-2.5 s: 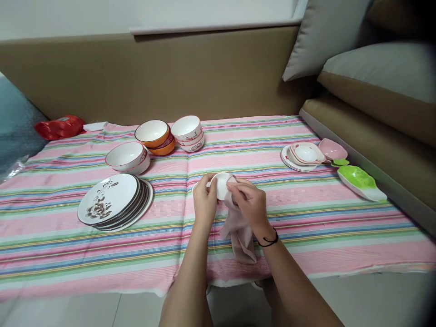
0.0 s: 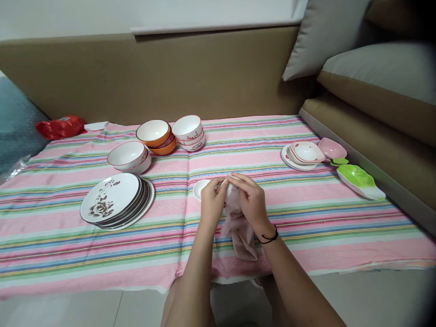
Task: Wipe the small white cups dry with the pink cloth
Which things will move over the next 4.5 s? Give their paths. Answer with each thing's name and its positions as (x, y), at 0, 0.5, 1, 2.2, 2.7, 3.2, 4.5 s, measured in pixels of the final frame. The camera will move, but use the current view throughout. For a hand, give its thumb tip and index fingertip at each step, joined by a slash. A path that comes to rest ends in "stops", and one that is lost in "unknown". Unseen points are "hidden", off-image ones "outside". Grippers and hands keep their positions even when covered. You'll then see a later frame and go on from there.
left hand: (229, 180)/(231, 182) (227, 183)/(232, 176) (228, 184)/(233, 179) (228, 181)/(228, 175) (232, 183)/(235, 182) (231, 183)/(233, 183) (220, 177)/(224, 180)
right hand: (243, 186)/(226, 178) (242, 187)/(232, 191) (239, 184)/(236, 179) (238, 184)/(234, 174) (239, 184)/(233, 182) (239, 184)/(233, 182) (232, 183)/(234, 190)

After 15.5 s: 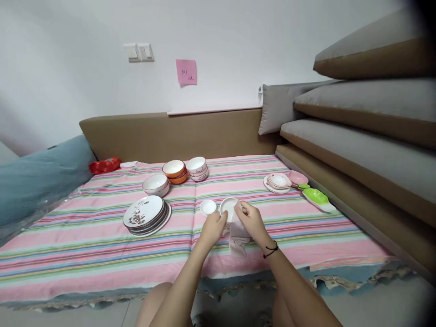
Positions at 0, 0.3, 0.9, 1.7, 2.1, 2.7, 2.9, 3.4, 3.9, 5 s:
small white cup: (230, 209) (229, 213) (227, 209) (228, 218) (223, 224) (224, 225) stops
pink cloth: (238, 233) (236, 234) (235, 233) (238, 241) (232, 232) (235, 240) (236, 245) (236, 243) (236, 240) (237, 244)
left hand: (228, 212)/(224, 226) (226, 215)/(220, 228) (225, 214)/(220, 210) (223, 213)/(225, 216) (218, 210)/(219, 221) (222, 210)/(225, 218) (228, 215)/(225, 220) (221, 214)/(223, 221) (222, 221)/(223, 218) (222, 219)/(223, 219)
right hand: (235, 207)/(238, 214) (234, 207)/(244, 218) (234, 206)/(241, 219) (233, 209)/(237, 219) (230, 212)/(224, 204) (228, 216)/(222, 209) (226, 217)/(215, 209) (225, 216)/(224, 218) (224, 220)/(223, 218) (223, 223)/(221, 216)

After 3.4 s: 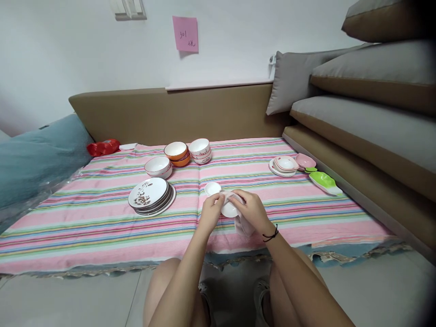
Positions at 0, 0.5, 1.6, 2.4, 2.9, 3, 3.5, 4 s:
left hand: (227, 194)/(228, 201) (227, 200)/(228, 198) (228, 199)/(229, 199) (232, 201)/(233, 194) (234, 202)/(234, 194) (233, 202)/(232, 194) (226, 204)/(230, 192) (233, 200)/(231, 193)

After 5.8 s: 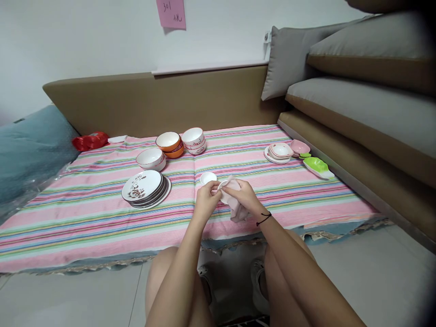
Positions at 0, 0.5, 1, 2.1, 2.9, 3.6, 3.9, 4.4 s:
left hand: (222, 192)/(224, 186) (225, 188)/(225, 186) (223, 186)/(225, 184) (229, 186)/(227, 180) (225, 183)/(223, 176) (227, 186)/(224, 179) (223, 184)/(219, 179) (222, 184)/(218, 180)

